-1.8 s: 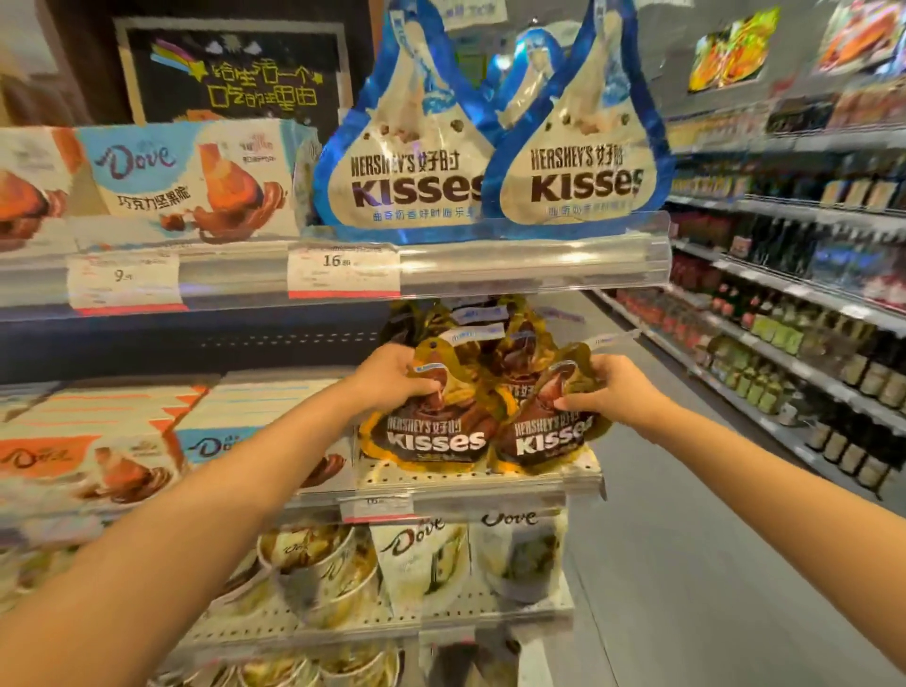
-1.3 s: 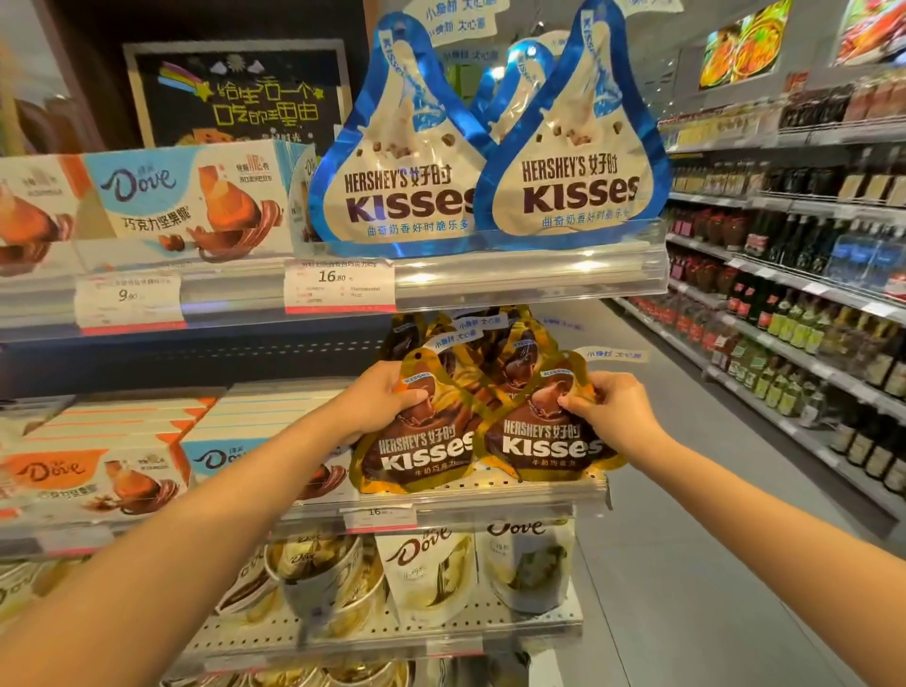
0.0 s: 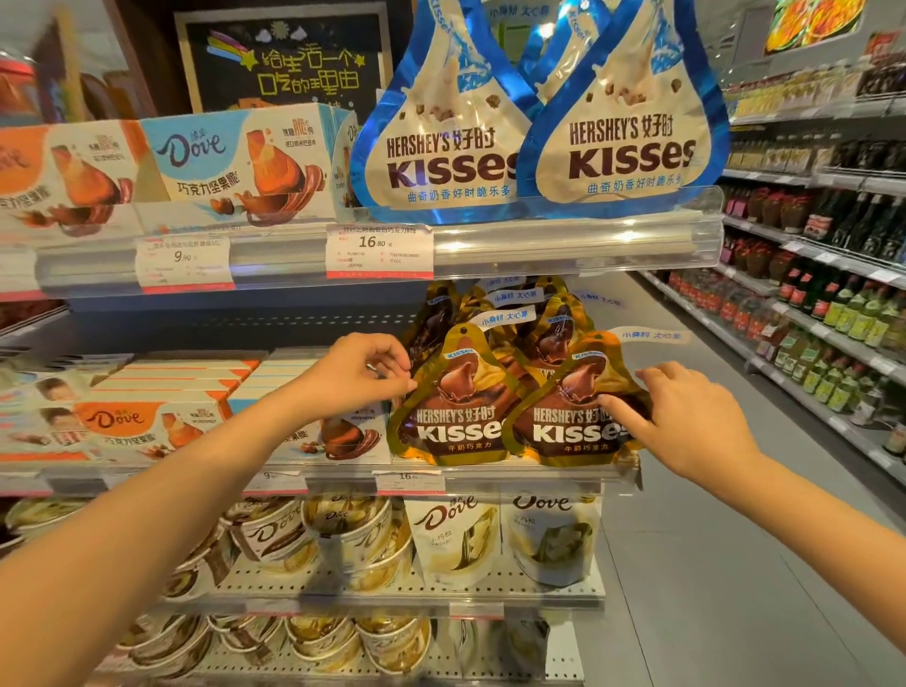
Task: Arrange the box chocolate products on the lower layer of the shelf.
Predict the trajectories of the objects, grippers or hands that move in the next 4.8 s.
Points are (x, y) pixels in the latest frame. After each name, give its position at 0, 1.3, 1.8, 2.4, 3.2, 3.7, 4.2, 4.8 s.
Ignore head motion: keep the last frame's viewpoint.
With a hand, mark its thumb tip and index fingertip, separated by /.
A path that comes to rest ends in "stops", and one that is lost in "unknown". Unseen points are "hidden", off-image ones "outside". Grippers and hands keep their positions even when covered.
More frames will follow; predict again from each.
left hand: (413, 384)/(412, 372) (448, 358)/(451, 360) (447, 352)/(449, 356) (404, 345)/(409, 349) (170, 444)/(208, 346) (194, 420)/(222, 361) (191, 423)/(225, 358) (27, 376)/(98, 357)
right hand: (602, 393)/(642, 381) (594, 367)/(587, 372) (608, 359)/(598, 357) (657, 400)/(671, 417) (290, 423)/(304, 338) (260, 426)/(299, 350) (255, 428)/(293, 351) (102, 381)/(107, 349)

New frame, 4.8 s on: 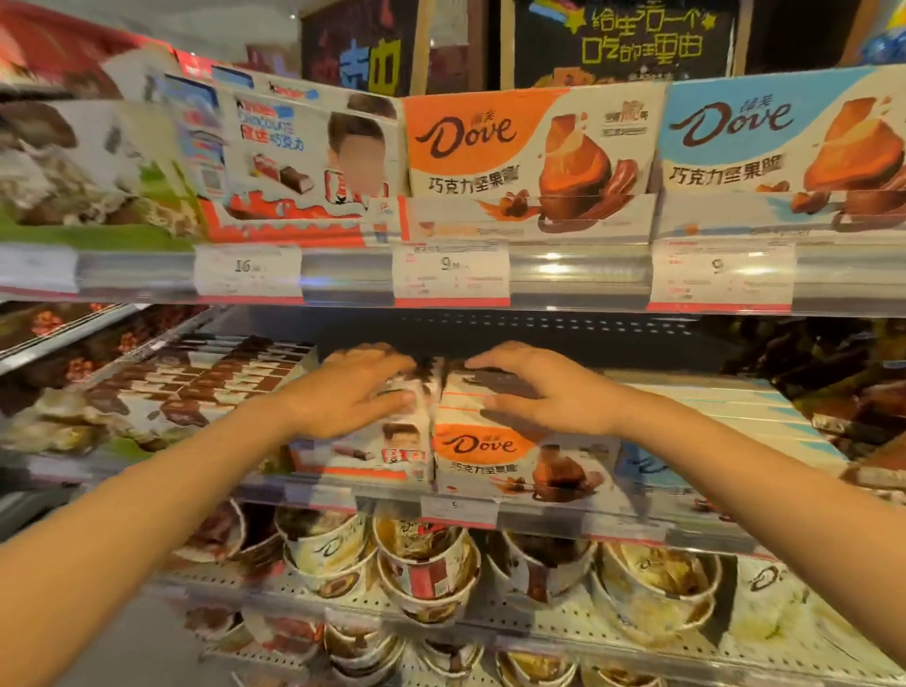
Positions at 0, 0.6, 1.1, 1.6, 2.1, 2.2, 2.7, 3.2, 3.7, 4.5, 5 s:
white Kinder chocolate box: (371, 404) (350, 398) (352, 401) (352, 397) (355, 403) (352, 399) (355, 408) (358, 402) (362, 406) stops
left hand: (417, 393)/(419, 365) (328, 391)/(317, 398) (330, 384)/(327, 398) (327, 379)/(324, 393) (329, 388)/(323, 401) (327, 384)/(322, 397) (329, 393)/(323, 405) (322, 454)/(362, 371) (330, 439)/(358, 387) (329, 439)/(363, 389) (328, 438)/(359, 364)
right hand: (481, 402)/(462, 361) (391, 389)/(387, 392) (390, 401)/(387, 404) (391, 394)/(382, 385) (394, 395)/(384, 385) (390, 397)/(381, 386) (393, 403)/(382, 392) (374, 445)/(393, 363) (381, 443)/(394, 388) (371, 425)/(402, 343) (378, 444)/(388, 398)

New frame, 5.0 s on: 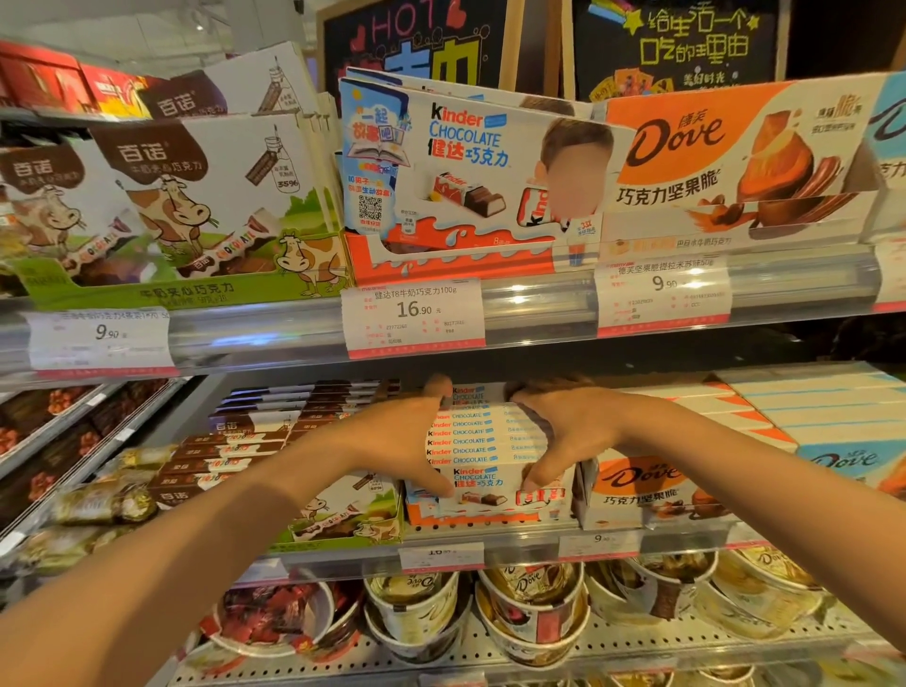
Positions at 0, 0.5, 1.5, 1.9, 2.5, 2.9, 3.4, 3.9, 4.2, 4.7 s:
left hand: (455, 490)/(463, 399) (460, 498)/(476, 429) (469, 500)/(479, 405) (464, 498)/(467, 431) (486, 489)/(470, 431) (353, 519)/(355, 394) (262, 516)/(283, 441) (265, 515)/(268, 453) (268, 507)/(282, 442) (266, 501)/(270, 423)
right hand: (522, 487)/(501, 432) (508, 392)/(510, 387) (528, 478)/(495, 421) (527, 487)/(499, 420) (533, 494)/(493, 441) (430, 490)/(397, 402) (318, 511)/(344, 417) (318, 507)/(345, 417) (314, 510)/(339, 412) (314, 505)/(339, 392)

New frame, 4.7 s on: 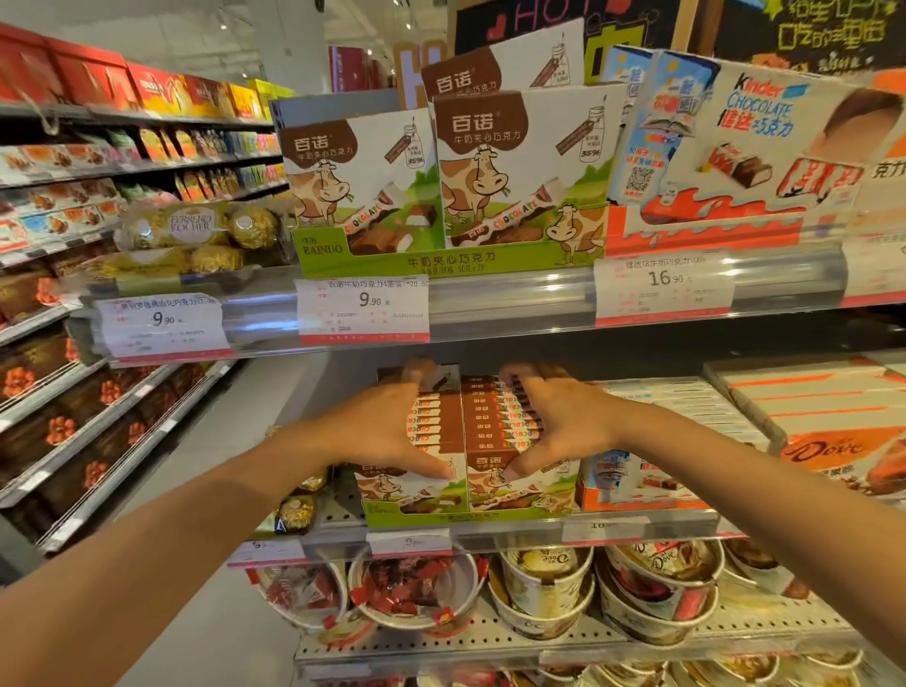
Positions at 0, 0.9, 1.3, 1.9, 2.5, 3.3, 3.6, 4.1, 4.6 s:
Bainuo cow chocolate box: (504, 64) (504, 64) (504, 64) (504, 64) (504, 64) (515, 62) (512, 92) (521, 91) hidden
left hand: (453, 471)/(439, 398) (457, 477)/(459, 402) (456, 478)/(450, 376) (453, 446)/(457, 417) (429, 204)/(411, 92) (435, 200)/(435, 115) (426, 194)/(429, 110) (435, 197)/(437, 94) (428, 93)/(400, 33)
right hand: (501, 475)/(494, 371) (498, 475)/(489, 378) (501, 479)/(487, 377) (488, 437)/(463, 403) (489, 173)/outside (513, 23)/(508, 41) (493, 72)/(488, 102) (508, 192)/(475, 85) (503, 194)/(471, 96)

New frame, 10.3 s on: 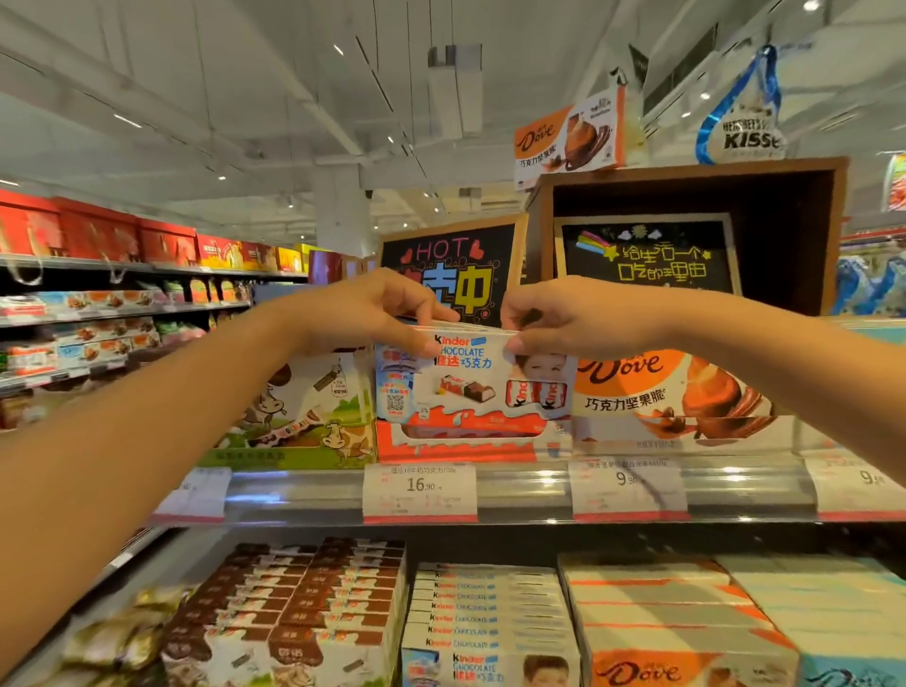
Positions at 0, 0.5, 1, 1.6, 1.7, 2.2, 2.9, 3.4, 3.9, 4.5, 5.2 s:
white Kinder chocolate box: (476, 380) (473, 384) (473, 408) stops
white Kinder chocolate box: (478, 329) (472, 331) (479, 342) (478, 348) (478, 347) (472, 347) (472, 346) (474, 347) (474, 354) (474, 354) hidden
left hand: (435, 353)/(420, 345) (432, 360)/(416, 352) (442, 357)/(455, 360) (434, 321)/(455, 322) (434, 331)/(459, 321) (440, 383)/(460, 347) (417, 349)/(442, 342) (429, 336)/(446, 329) (438, 413)/(457, 369) (434, 391)/(453, 377) (635, 371)/(605, 358)
right hand: (498, 347)/(512, 344) (495, 347)/(510, 347) (495, 340)/(479, 314) (509, 344)/(503, 342) (507, 341)/(503, 340) (483, 323)/(485, 330) (521, 333)/(492, 320) (515, 337)/(502, 332) (519, 419)/(492, 344) (498, 405)/(501, 378) (729, 399)/(685, 358)

